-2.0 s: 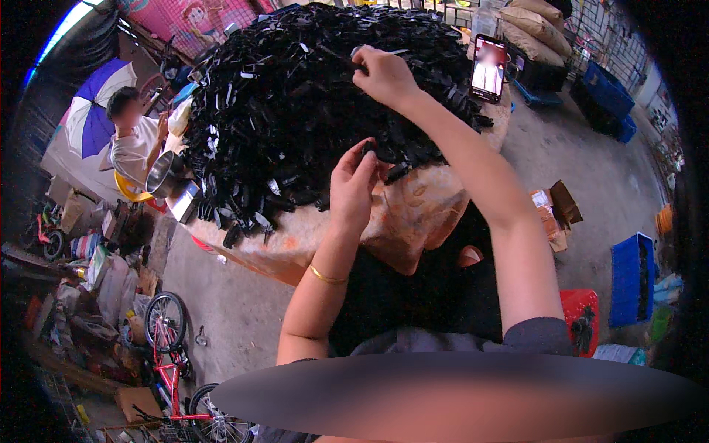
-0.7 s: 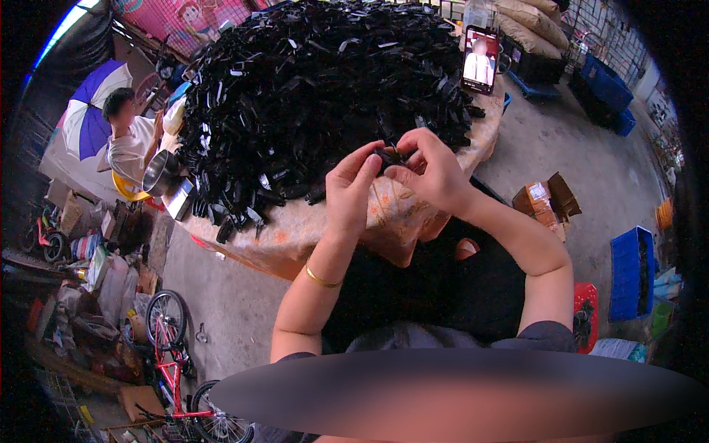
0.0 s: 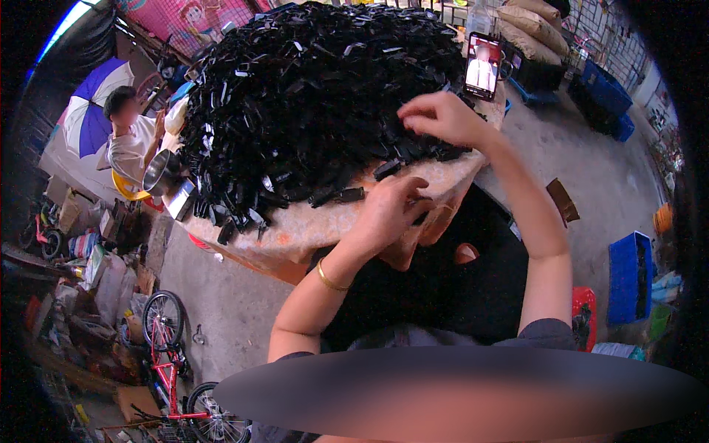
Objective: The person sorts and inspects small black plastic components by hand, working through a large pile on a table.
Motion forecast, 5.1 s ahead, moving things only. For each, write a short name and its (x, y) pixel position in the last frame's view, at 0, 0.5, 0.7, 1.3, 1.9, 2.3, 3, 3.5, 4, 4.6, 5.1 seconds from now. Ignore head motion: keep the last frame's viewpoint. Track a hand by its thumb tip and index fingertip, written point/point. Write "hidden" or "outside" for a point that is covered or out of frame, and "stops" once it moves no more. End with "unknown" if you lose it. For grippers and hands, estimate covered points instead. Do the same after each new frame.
small black plastic shell: (387, 169) (380, 164) (378, 162) (363, 152) (377, 149) (378, 151) (414, 199) hidden hidden hidden hidden
small black plastic piece: hidden hidden (325, 80) (378, 110) (387, 152) (389, 154) (424, 196) hidden hidden hidden hidden
small black plastic shell: hidden hidden hidden hidden hidden hidden hidden (371, 185) (374, 177) (397, 168) (404, 160)
small black plastic piece: hidden hidden hidden hidden hidden hidden hidden hidden hidden (407, 172) (422, 165)
left hand: (420, 200)/(421, 184) (386, 180)/(386, 159) (384, 169)/(377, 149) (355, 144)/(360, 135) (377, 155)/(374, 137) (377, 156)/(375, 138) (382, 178)/(378, 161) (367, 195)/(364, 177) (391, 177)/(385, 159) (402, 177)/(400, 160) (406, 171)/(401, 150)
right hand: (410, 125)/(400, 117) (340, 80)/(338, 80) (345, 82)/(336, 75) (384, 122)/(372, 98) (393, 141)/(387, 143) (389, 153)/(387, 150) (424, 206)/(414, 186) (393, 128)/(391, 119) (346, 57)/(344, 53) (410, 180)/(387, 151) (423, 156)/(419, 157)

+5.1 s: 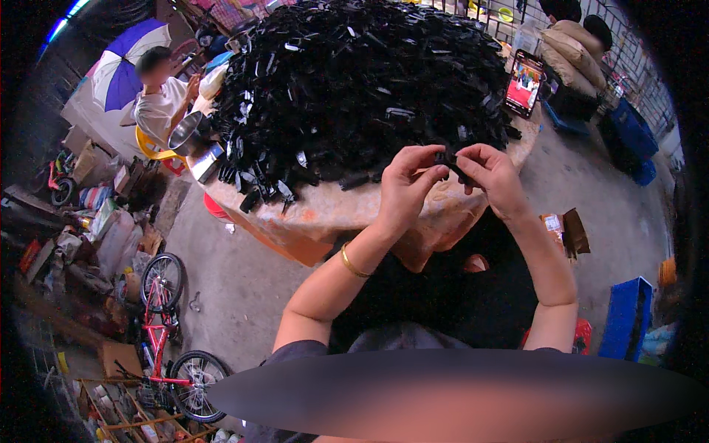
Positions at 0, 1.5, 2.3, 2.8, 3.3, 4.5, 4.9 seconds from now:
small black plastic shell: (442, 158) (439, 176) (440, 173) hidden hidden hidden hidden
small black plastic piece: (458, 167) (445, 182) (445, 176) hidden hidden hidden hidden
small black plastic shell: hidden hidden hidden hidden (432, 161) (407, 148) (418, 151)
small black plastic piece: hidden hidden hidden hidden hidden (410, 97) (431, 163)
left hand: (442, 169)/(440, 149) (436, 178)/(444, 159) (441, 180)/(446, 160) (465, 210)/(474, 188) (419, 193)/(429, 178) (411, 154)/(406, 140) (419, 161)/(420, 141)
right hand: (461, 158)/(456, 159) (438, 193)/(434, 172) (449, 182)/(446, 156) (481, 167)/(483, 153) (448, 157)/(451, 145) (417, 102)/(412, 93) (439, 164)/(433, 158)

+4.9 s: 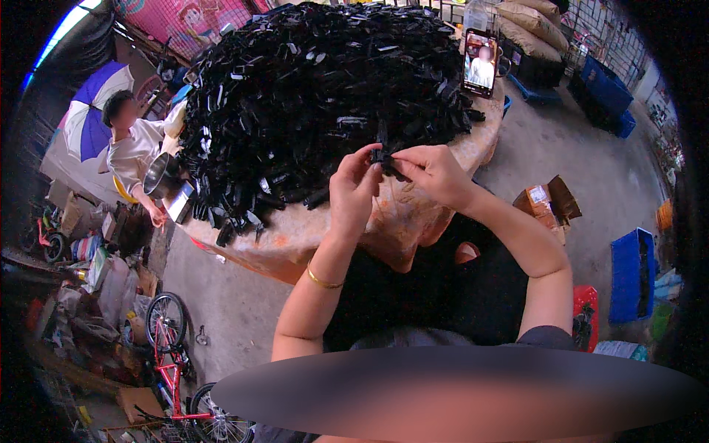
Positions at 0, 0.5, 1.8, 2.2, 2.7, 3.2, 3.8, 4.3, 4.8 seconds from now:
small black plastic shell: hidden hidden (414, 162) (380, 178) (357, 159) (357, 152) (372, 162) stops
small black plastic piece: hidden hidden hidden hidden hidden (370, 129) (402, 160) (396, 169) (388, 165)
left hand: (379, 166)/(377, 145) (378, 167)/(374, 147) (406, 180)/(404, 167) (387, 182)/(379, 164) (349, 160)/(357, 146) (362, 157)/(362, 145) (376, 164)/(378, 147) (375, 170)/(375, 151) (381, 168)/(375, 146)
right hand: (399, 165)/(393, 161) (396, 161)/(390, 151) (436, 185)/(437, 175) (356, 74)/(355, 67) (300, 68)/(283, 67) (370, 123)/(359, 113) (395, 171)/(391, 151) (391, 183)/(390, 168) (386, 180)/(390, 162)

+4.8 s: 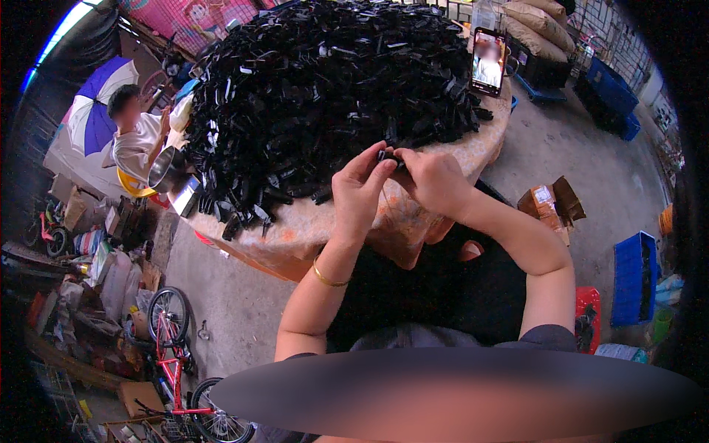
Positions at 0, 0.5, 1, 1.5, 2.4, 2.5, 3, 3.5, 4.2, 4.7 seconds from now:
small black plastic shell: (385, 156) (396, 174) (398, 168) (424, 240) hidden hidden hidden hidden hidden hidden
small black plastic piece: (397, 162) (408, 178) (406, 174) hidden hidden hidden hidden hidden hidden hidden
small black plastic shell: hidden hidden hidden hidden (412, 166) (410, 170) (389, 157) (380, 146) (381, 154) (387, 165)
small black plastic piece: hidden hidden hidden hidden hidden (363, 104) (398, 128) (403, 138) (396, 161) (400, 171)
left hand: (390, 164)/(384, 142) (387, 174)/(392, 157) (400, 174)/(405, 156) (434, 244)/(432, 229) (406, 178)/(402, 159) (402, 180)/(399, 163) (383, 151)/(387, 145) (382, 157)/(364, 128) (381, 159)/(366, 131) (381, 165)/(389, 145)
right hand: (394, 176)/(399, 158) (395, 193)/(394, 183) (403, 205)/(392, 168) (403, 279)/(383, 211) (368, 117)/(365, 104) (373, 115)/(361, 94) (402, 138)/(395, 118) (411, 142)/(398, 125) (397, 173)/(396, 156) (396, 185)/(399, 169)

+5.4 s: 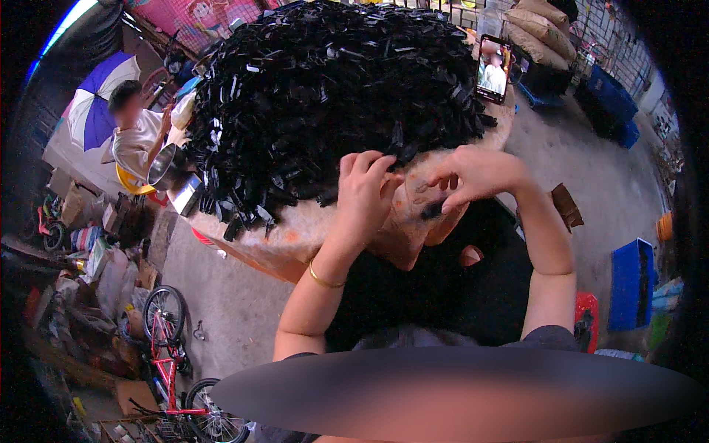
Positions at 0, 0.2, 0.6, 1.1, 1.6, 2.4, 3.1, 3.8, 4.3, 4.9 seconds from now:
small black plastic piece: hidden hidden hidden hidden hidden hidden hidden (423, 153) (401, 172) (411, 172)
left hand: (400, 181)/(396, 157) (380, 183)/(373, 161) (402, 170)/(394, 158) (392, 157)/(387, 135) (406, 168)/(403, 143) (396, 162)/(398, 144) (445, 220)/(444, 200) (394, 158)/(394, 147) (383, 144)/(388, 133) (400, 168)/(399, 148)
right hand: (444, 204)/(428, 187) (386, 122)/(382, 104) (356, 89)/(357, 82) (427, 149)/(417, 139) (420, 148)/(407, 148) (415, 165)/(415, 147) (401, 121)/(397, 107) (424, 140)/(415, 137) (416, 174)/(407, 162) (418, 165)/(408, 161)

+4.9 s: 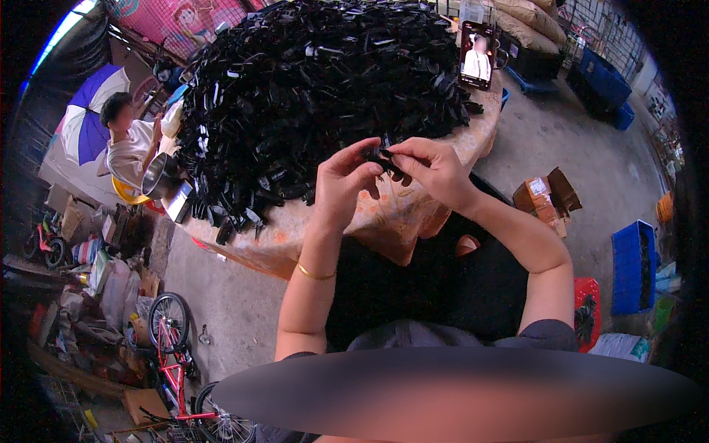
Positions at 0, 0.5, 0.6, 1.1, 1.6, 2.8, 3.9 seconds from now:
small black plastic shell: (373, 156) (381, 153) (379, 154) (390, 168) (386, 159) (398, 199) (412, 164)
small black plastic piece: (391, 166) (391, 160) (393, 158) (401, 172) (395, 160) hidden (419, 167)
left hand: (380, 163)/(378, 143) (379, 160)/(378, 141) (373, 157)/(372, 139) (380, 169)/(385, 152) (391, 169)/(392, 143) (415, 203)/(411, 192) (409, 182)/(412, 153)
right hand: (398, 159)/(388, 155) (395, 161)/(393, 150) (393, 165)/(391, 151) (396, 186)/(392, 163) (388, 182)/(383, 162) (374, 230)/(362, 173) (410, 177)/(417, 156)

